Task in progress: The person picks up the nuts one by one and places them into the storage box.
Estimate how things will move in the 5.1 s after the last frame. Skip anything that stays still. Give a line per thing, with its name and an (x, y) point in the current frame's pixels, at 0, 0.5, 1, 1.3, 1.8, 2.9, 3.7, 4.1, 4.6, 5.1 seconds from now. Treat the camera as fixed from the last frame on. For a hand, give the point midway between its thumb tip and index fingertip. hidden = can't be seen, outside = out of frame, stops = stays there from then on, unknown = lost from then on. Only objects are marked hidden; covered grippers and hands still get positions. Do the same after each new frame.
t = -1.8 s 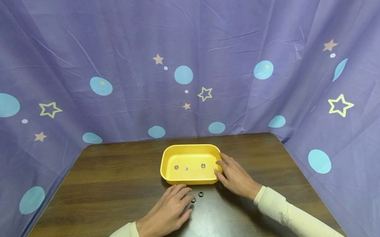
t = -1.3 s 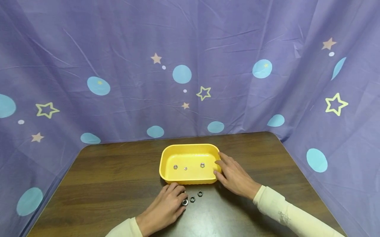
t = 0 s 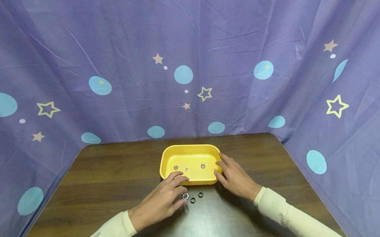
large silver hex nut: (185, 196) (184, 180) (186, 170) (189, 168) (191, 164) (197, 161) (198, 164) stops
left hand: (183, 198) (180, 183) (182, 172) (184, 169) (186, 165) (193, 162) (194, 164) (191, 162) (185, 171) (178, 172)

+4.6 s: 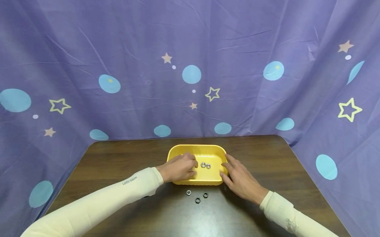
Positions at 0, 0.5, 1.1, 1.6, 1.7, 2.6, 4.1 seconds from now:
left hand: (190, 171) (184, 172) (171, 169) (168, 167) stops
right hand: (217, 169) (217, 169) (217, 169) (217, 169) (217, 169) (209, 181) (195, 202)

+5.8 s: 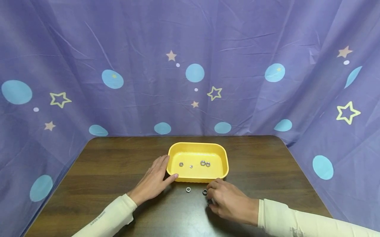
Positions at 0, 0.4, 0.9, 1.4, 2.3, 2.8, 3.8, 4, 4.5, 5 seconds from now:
black hex nut: (210, 201) (211, 195) (211, 176) (203, 163) (184, 158) stops
right hand: (206, 202) (208, 197) (208, 177) (201, 164) (180, 159) (180, 160) (182, 162) (182, 157) (191, 160) (201, 163)

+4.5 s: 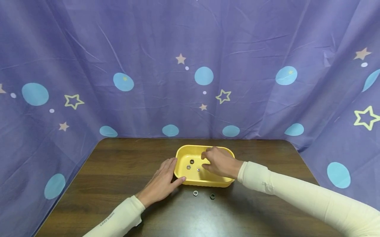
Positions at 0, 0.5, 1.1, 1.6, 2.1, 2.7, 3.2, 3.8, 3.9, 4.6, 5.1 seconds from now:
right hand: (199, 163) (209, 166) (221, 169) (226, 170) (229, 172) stops

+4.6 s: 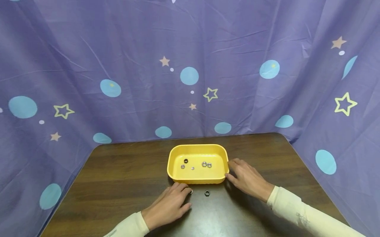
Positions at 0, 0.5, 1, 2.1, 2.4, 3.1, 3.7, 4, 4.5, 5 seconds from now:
medium silver hex nut: (191, 192) (190, 194) (190, 196) (182, 192) (184, 185) (196, 166) (209, 164) (216, 162) stops
left hand: (187, 197) (187, 196) (184, 197) (178, 194) (179, 187) (189, 167) (203, 164) (209, 162) stops

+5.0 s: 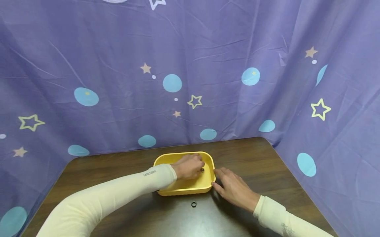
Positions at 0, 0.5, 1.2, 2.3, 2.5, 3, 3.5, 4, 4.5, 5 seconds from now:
left hand: (196, 171) (195, 176) (184, 184) (153, 176) stops
right hand: (209, 177) (208, 177) (208, 178) (208, 178) (208, 178) (208, 179) (202, 192) (196, 209) (192, 209) (190, 206)

